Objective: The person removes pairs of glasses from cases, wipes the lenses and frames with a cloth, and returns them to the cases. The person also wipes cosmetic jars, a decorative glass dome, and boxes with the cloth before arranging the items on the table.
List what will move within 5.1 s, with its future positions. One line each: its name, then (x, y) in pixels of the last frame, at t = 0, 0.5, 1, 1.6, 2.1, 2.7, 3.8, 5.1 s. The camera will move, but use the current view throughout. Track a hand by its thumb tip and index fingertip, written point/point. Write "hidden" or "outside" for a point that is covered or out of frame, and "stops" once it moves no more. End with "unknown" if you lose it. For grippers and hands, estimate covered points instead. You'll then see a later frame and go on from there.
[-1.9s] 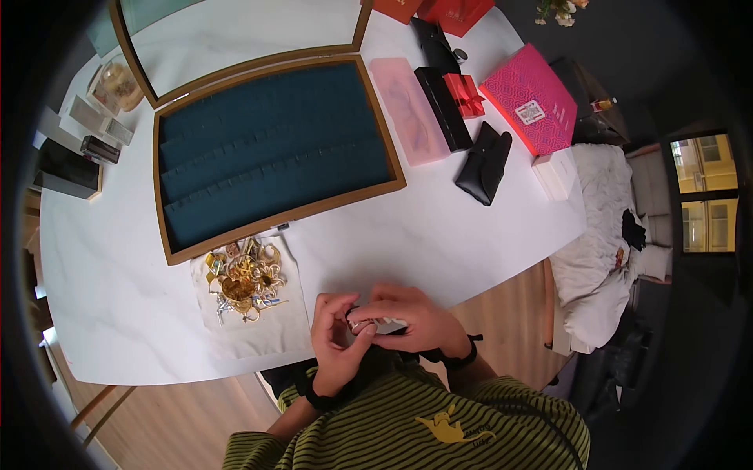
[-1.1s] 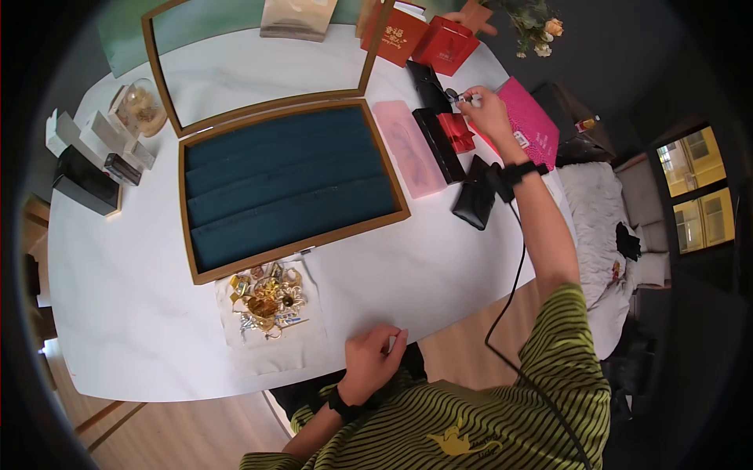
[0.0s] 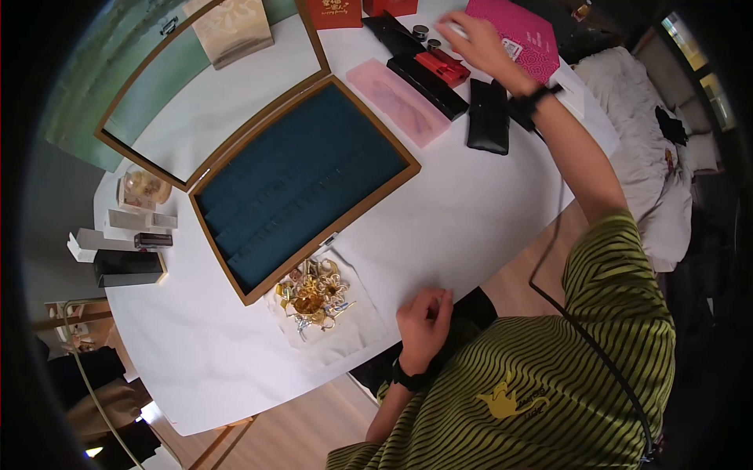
bright pink patterned gift box: (520, 39) (520, 39) (501, 33) (484, 33) (491, 27) (471, 30) stops
long black folding glasses case: (427, 86) (427, 86) (427, 86) (427, 86) (427, 86) (423, 84) (541, 129) (489, 144)
black leather glasses pouch: (488, 116) (488, 116) (488, 116) (488, 116) (488, 116) (488, 116) (488, 116) (563, 81)
right hand: (444, 33)/(446, 24) (572, 103)/(569, 92) (538, 47)/(542, 43) (498, 25)/(488, 13) (458, 21)/(470, 17) (429, 92)/(451, 78) (544, 141)/(559, 139) (555, 81)/(569, 66)

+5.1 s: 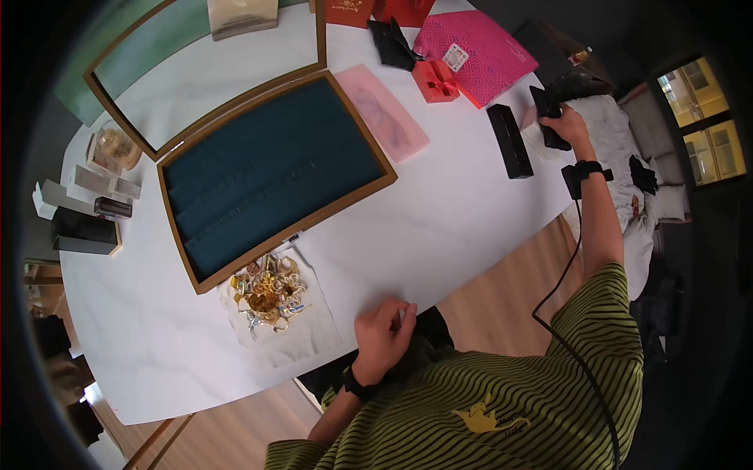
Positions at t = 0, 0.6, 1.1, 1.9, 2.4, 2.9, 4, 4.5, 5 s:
black leather glasses pouch: (549, 119) (528, 145) (509, 151) (506, 139) stops
translucent pink glasses case: (381, 113) (381, 113) (381, 113) (372, 112) (394, 78) (489, 164) (483, 147) (352, 290) (372, 292)
left hand: (412, 305)/(406, 313) (412, 305)/(405, 312) (409, 306)/(404, 310) (409, 308)/(403, 312) (412, 306)/(407, 312) (413, 305)/(408, 311) (411, 309)/(406, 312) (366, 316)/(366, 286) (370, 313)/(345, 272)
right hand: (542, 117)/(558, 106) (523, 142)/(533, 128) (505, 160)/(519, 135) (375, 123)/(402, 106) (399, 96)/(422, 85) (492, 174)/(504, 152) (487, 159)/(500, 134) (377, 323)/(371, 276) (385, 327)/(395, 305)

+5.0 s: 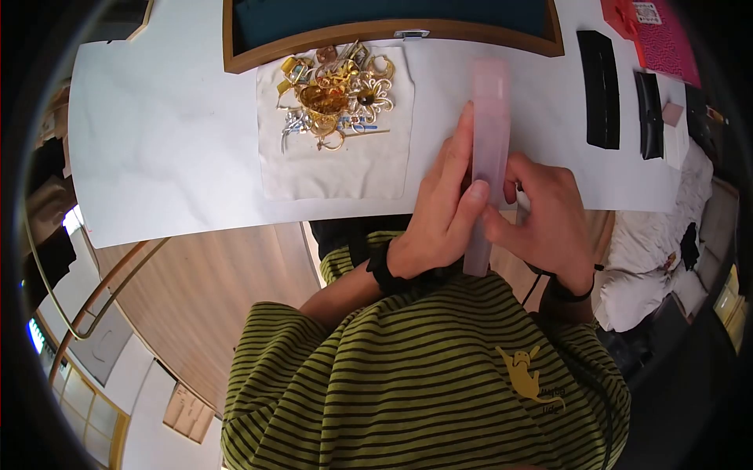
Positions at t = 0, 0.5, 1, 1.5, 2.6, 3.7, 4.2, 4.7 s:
white wiping cloth: (520, 206) (587, 173) hidden hidden (522, 179) (523, 196) (536, 176) (586, 167)
long black folding glasses case: (599, 89) (599, 89) (599, 89) (614, 86) (479, 132) (485, 139) (481, 134) (487, 150)
translucent pink glasses case: (488, 159) (556, 144) (585, 103) (593, 92) stops
left hand: (480, 184)/(466, 114) (500, 187)/(512, 171) (498, 191)/(500, 192) (503, 193)/(506, 193) (474, 177)/(454, 110) (489, 196)/(445, 108) (489, 192)/(454, 103) (461, 189)/(443, 115)
right hand: (484, 211)/(511, 192) (547, 179)/(576, 170) (582, 126)/(609, 135) (634, 97)/(646, 98) (473, 206)/(490, 136) (503, 202)/(508, 137) (512, 176)/(524, 107) (552, 155)/(543, 116)

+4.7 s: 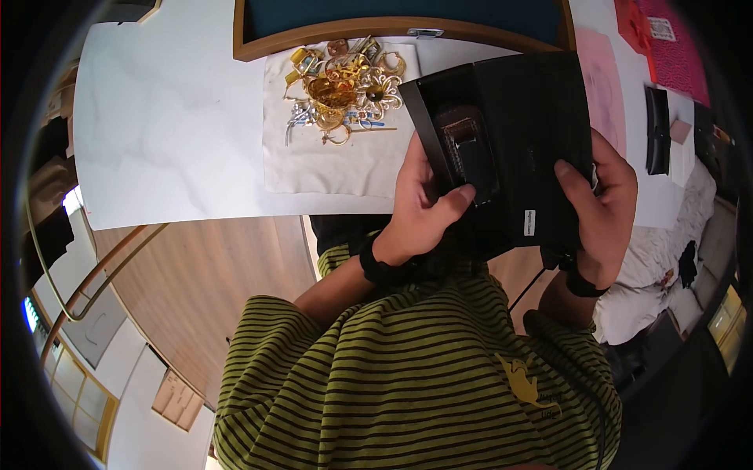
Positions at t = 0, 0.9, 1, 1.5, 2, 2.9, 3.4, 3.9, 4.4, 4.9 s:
white wiping cloth: (594, 179) hidden hidden hidden hidden (525, 165) (523, 171) hidden hidden hidden
long black folding glasses case: (494, 155) (492, 175) (494, 174) (493, 174) (494, 173) (467, 145) (496, 137) (666, 135) (638, 105) (640, 96)
left hand: (467, 193)/(453, 117) (447, 180)/(439, 113) (455, 183)/(441, 114) (444, 187)/(443, 118) (448, 176)/(446, 116) (440, 176)/(462, 125) (462, 175)/(471, 127) (502, 205)/(521, 192) (500, 205)/(510, 206) (502, 202)/(508, 205)
right hand: (561, 164)/(555, 124) (545, 206)/(537, 120) (549, 210)/(540, 121) (583, 192)/(540, 118) (570, 192)/(536, 117) (453, 185)/(510, 107) (472, 182)/(513, 122) (648, 123)/(672, 117) (630, 93)/(647, 91) (632, 85)/(654, 85)

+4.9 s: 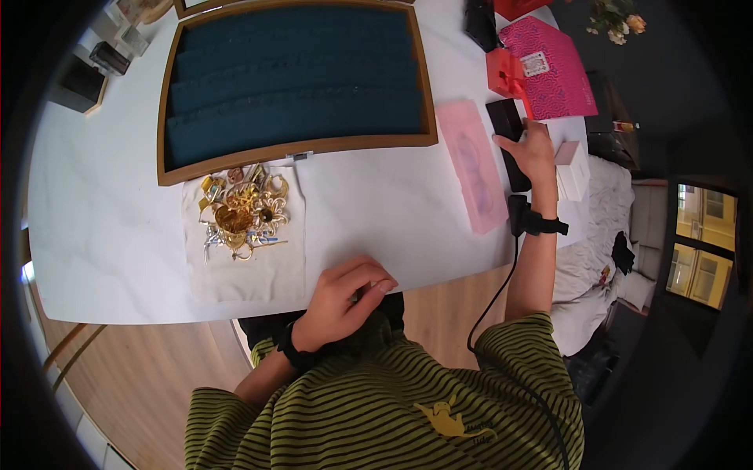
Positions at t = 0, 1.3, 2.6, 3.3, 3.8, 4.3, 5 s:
white wiping cloth: hidden (395, 290) hidden hidden hidden (436, 272) (435, 268)
long black folding glasses case: (509, 143) (461, 171) stops
translucent pink glasses case: (472, 164) (369, 257) (376, 263) (370, 262) (365, 264) (362, 260) (360, 258)
thin metal-framed eyeglasses: hidden hidden (365, 274) (351, 278) (341, 280) (334, 278) (333, 265)
left hand: (380, 285)/(386, 285) (380, 302)/(364, 237) (318, 249)/(334, 215) (308, 247)/(342, 215) (304, 249)/(337, 217) (343, 279)/(338, 216) (340, 270)/(337, 218)
right hand: (503, 135)/(526, 125) (377, 311)/(381, 246) (441, 254)/(407, 227) (448, 262)/(399, 233) (444, 268)/(402, 235) (437, 252)/(408, 224) (433, 256)/(404, 218)

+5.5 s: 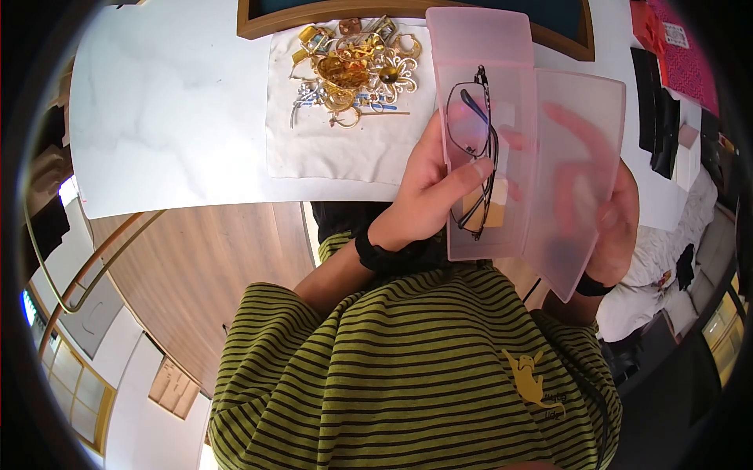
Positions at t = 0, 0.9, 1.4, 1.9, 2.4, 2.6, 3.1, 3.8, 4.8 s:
white wiping cloth: hidden hidden hidden (548, 167) hidden hidden hidden (546, 157) (567, 162)
translucent pink glasses case: (498, 156) (497, 155) (492, 151) (497, 136) (505, 149) (509, 150) (506, 145) (498, 126) (511, 116)
thin metal-framed eyeglasses: (474, 154) (477, 154) (474, 151) (495, 136) (512, 157) (506, 160) (485, 158) hidden hidden
left hand: (484, 165)/(490, 99) (488, 160)/(490, 101) (458, 139)/(487, 100) (472, 151)/(483, 104) (465, 151)/(482, 104) (452, 143)/(485, 104) (452, 129)/(485, 104) (476, 169)/(494, 107) (512, 200)/(506, 139)
right hand: (603, 208)/(555, 115) (588, 218)/(550, 111) (529, 189)/(538, 104) (500, 165)/(533, 89) (568, 181)/(550, 108) (612, 178)/(557, 108) (618, 158)/(551, 95) (484, 165)/(534, 91) (515, 176)/(561, 113)

